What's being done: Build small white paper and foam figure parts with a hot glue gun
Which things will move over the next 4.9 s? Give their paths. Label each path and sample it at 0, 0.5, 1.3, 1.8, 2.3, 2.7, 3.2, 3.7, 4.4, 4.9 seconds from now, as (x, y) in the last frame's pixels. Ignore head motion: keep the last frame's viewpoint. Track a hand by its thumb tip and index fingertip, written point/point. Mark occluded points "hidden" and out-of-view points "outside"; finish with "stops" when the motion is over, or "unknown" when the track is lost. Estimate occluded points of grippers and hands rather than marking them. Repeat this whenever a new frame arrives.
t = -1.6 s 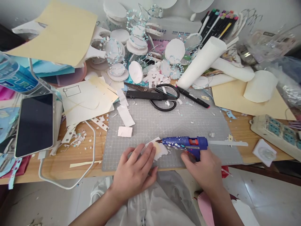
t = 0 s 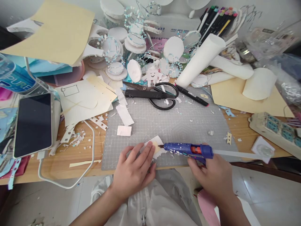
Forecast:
blue hot glue gun: (193, 151) (192, 151) (194, 154) (232, 129) (230, 131) stops
torn white paper piece with yellow card center: (157, 148) (157, 148) (157, 148) (154, 148) (153, 147) (154, 148) (153, 150) (147, 125) (144, 127) (143, 128)
left hand: (153, 161)/(156, 148) (153, 161)/(157, 148) (153, 160)/(157, 148) (147, 155)/(149, 143) (146, 147)/(146, 142) (146, 146)/(146, 144) (146, 146)/(147, 141) (146, 121)/(142, 124) (144, 123)/(142, 123) (143, 123)/(142, 123)
right hand: (192, 153)/(193, 150) (193, 153)/(193, 149) (196, 157)/(195, 152) (220, 134)/(228, 131) unknown

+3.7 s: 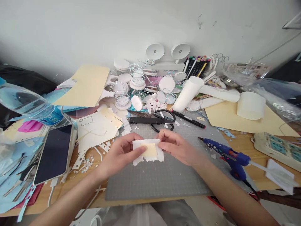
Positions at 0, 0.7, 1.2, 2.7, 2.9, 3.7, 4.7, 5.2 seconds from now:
torn white paper piece with yellow card center: (149, 151) (147, 152) (147, 153) (152, 168) (153, 169) (151, 171) (147, 163) (149, 154)
left hand: (148, 148)/(145, 149) (146, 148)/(145, 148) (146, 149)/(146, 148) (150, 163)/(149, 161) (143, 157)/(146, 161) (148, 158)/(141, 166) (146, 151)/(142, 161) (147, 147)/(147, 151)
right hand: (158, 144)/(162, 145) (154, 150)/(152, 145) (155, 150)/(150, 146) (153, 154)/(155, 161) (153, 161)/(159, 166) (153, 165)/(159, 168) (153, 156)/(158, 160) (154, 145)/(155, 147)

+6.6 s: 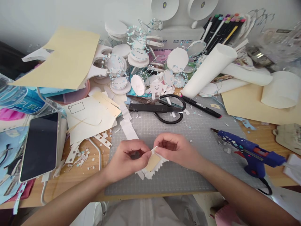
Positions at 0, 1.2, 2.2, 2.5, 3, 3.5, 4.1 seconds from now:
torn white paper piece with yellow card center: (153, 163) (151, 157) (152, 156) (153, 157) (152, 160) stops
left hand: (151, 152)/(150, 161) (149, 148)/(153, 154) (149, 147)/(153, 151) (151, 148)/(152, 155) (151, 149)/(151, 157) (152, 152)/(150, 162) (150, 152)/(149, 163)
right hand: (153, 150)/(157, 152) (155, 149)/(154, 152) (156, 148)/(163, 157) (156, 151)/(165, 161) (156, 151)/(163, 161) (155, 155)/(165, 163) (155, 154)/(167, 163)

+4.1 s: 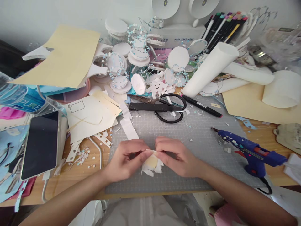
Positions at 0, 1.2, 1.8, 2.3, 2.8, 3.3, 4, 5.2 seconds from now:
torn white paper piece with yellow card center: (152, 161) (149, 157) (148, 153) (152, 154) (155, 145) (158, 148) (167, 166) (167, 166)
left hand: (150, 151)/(149, 162) (154, 152)/(148, 161) (152, 149)/(149, 158) (151, 145)/(152, 147) (150, 143)/(150, 143) (152, 147)/(151, 150) (147, 189)/(152, 194) (151, 195)/(159, 204)
right hand: (155, 153)/(167, 162) (160, 151)/(157, 150) (159, 150)/(159, 153) (157, 147)/(160, 143) (155, 147)/(160, 145) (154, 148)/(157, 147) (201, 175)/(196, 174) (242, 194)/(251, 202)

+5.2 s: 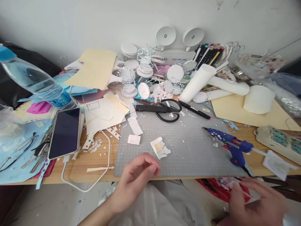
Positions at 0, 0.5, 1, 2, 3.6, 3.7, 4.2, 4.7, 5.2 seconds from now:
blue hot glue gun: (233, 143) (232, 141) (200, 143) (187, 146) (225, 139) stops
torn white paper piece with yellow card center: (159, 148) (162, 150) (162, 151) (162, 151) (167, 163) (163, 157) (151, 140) (150, 145) (149, 145)
left hand: (155, 165)/(160, 170) (159, 164)/(163, 152) (158, 164)/(162, 153) (158, 164)/(161, 153) (164, 156)/(161, 155) (162, 151)/(159, 149) (152, 132)/(150, 136) (152, 136)/(150, 143) (152, 138)/(151, 144)
right hand: (228, 179)/(235, 183) (223, 147)/(232, 146) (194, 148)/(198, 146) (191, 151)/(193, 150) unknown

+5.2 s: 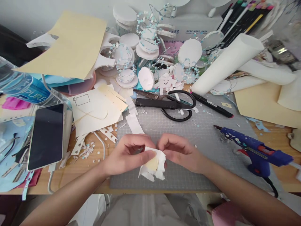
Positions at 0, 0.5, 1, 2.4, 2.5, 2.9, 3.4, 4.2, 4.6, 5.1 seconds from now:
torn white paper piece with yellow card center: (153, 163) (154, 162) (156, 159) (156, 161) (157, 162) (155, 154) (155, 156) (161, 143) stops
left hand: (157, 152)/(156, 160) (156, 153)/(158, 162) (155, 154)/(158, 162) (157, 150)/(157, 158) (157, 150)/(156, 158) (156, 141)/(156, 151) (156, 143)/(152, 152) (154, 142)/(154, 148) (154, 146)/(155, 151) (154, 143)/(155, 150)
right hand: (163, 153)/(164, 157) (161, 153)/(165, 156) (160, 153)/(165, 156) (157, 154)/(171, 159) (158, 154)/(172, 159) (159, 148)/(168, 160) (156, 151)/(169, 159) (159, 150)/(160, 136) (160, 145)/(166, 146) (159, 146)/(165, 146)

